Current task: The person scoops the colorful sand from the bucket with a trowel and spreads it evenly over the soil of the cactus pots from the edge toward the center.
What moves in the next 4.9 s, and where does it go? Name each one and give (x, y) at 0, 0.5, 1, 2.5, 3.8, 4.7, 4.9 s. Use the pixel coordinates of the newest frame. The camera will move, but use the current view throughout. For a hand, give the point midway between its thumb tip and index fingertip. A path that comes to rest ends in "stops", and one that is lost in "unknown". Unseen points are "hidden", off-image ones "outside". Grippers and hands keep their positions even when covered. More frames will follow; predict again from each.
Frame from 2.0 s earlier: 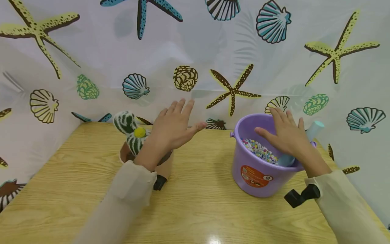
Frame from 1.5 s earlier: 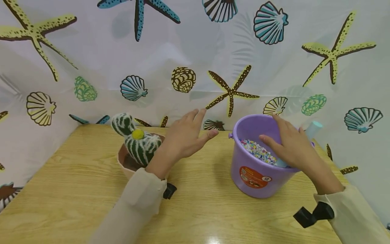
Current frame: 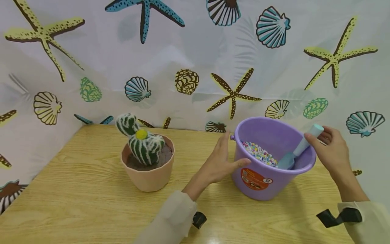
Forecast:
light blue plastic trowel: (300, 148) (298, 147) (293, 147) (288, 141) (273, 142) stops
right hand: (293, 129) (283, 130) (277, 130) (277, 123) (268, 122) (274, 121) (278, 120)

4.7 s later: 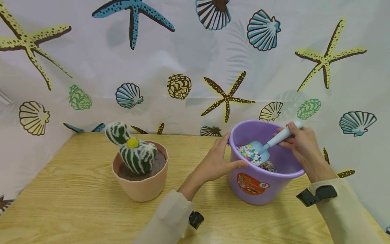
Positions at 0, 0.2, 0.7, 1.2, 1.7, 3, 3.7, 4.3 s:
light blue plastic trowel: (270, 144) (270, 143) (272, 139) (272, 138) (275, 133) (272, 131) (251, 130) (231, 130)
left hand: (225, 144) (225, 144) (225, 144) (224, 144) (211, 143) (159, 176) (109, 168) (114, 156)
right hand: (268, 124) (272, 122) (276, 121) (277, 120) (281, 119) (282, 121) (263, 120) (244, 118)

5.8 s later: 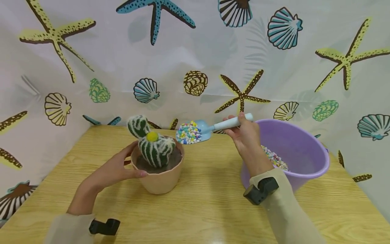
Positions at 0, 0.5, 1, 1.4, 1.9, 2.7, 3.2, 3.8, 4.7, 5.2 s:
light blue plastic trowel: (213, 128) (208, 132) (206, 136) (203, 139) (202, 137) (200, 136) (199, 136) (200, 133) (201, 131) (216, 129)
right hand: (228, 115) (222, 117) (216, 119) (212, 120) (210, 119) (206, 116) (204, 114) (202, 109) (202, 107) (219, 106)

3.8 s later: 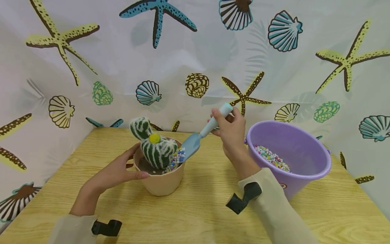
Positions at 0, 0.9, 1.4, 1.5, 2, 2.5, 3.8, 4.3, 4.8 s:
light blue plastic trowel: (202, 134) (203, 132) (218, 130) (221, 130) (232, 131) (247, 129) (287, 125) (295, 127) (297, 131)
right hand: (203, 111) (204, 109) (220, 108) (222, 107) (236, 108) (251, 107) (294, 103) (300, 107) (302, 111)

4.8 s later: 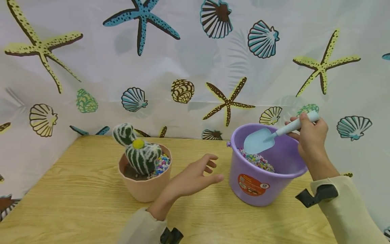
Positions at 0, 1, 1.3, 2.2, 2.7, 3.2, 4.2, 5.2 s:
light blue plastic trowel: (278, 133) (279, 141) (277, 140) (274, 142) (264, 143) (263, 149) (268, 147) (271, 143)
left hand: (209, 161) (223, 149) stops
right hand: (281, 114) (273, 120) (270, 121) (266, 124) (260, 123) (259, 126) (270, 125) (273, 123)

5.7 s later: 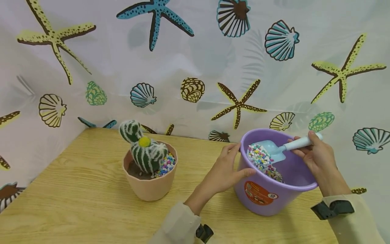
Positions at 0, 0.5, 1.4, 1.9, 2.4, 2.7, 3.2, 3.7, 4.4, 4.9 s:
light blue plastic trowel: (283, 148) (283, 145) (270, 140) (258, 140) (248, 141) (241, 140) (232, 141) (225, 140) (222, 140) (220, 140)
left hand: (233, 152) (231, 151) (207, 146) (198, 147) (188, 152) (183, 157) (175, 166) (158, 169) (135, 158) (137, 155)
right hand: (287, 129) (289, 128) (280, 126) (271, 125) (261, 125) (253, 126) (246, 125) (239, 124) (235, 123) (233, 122)

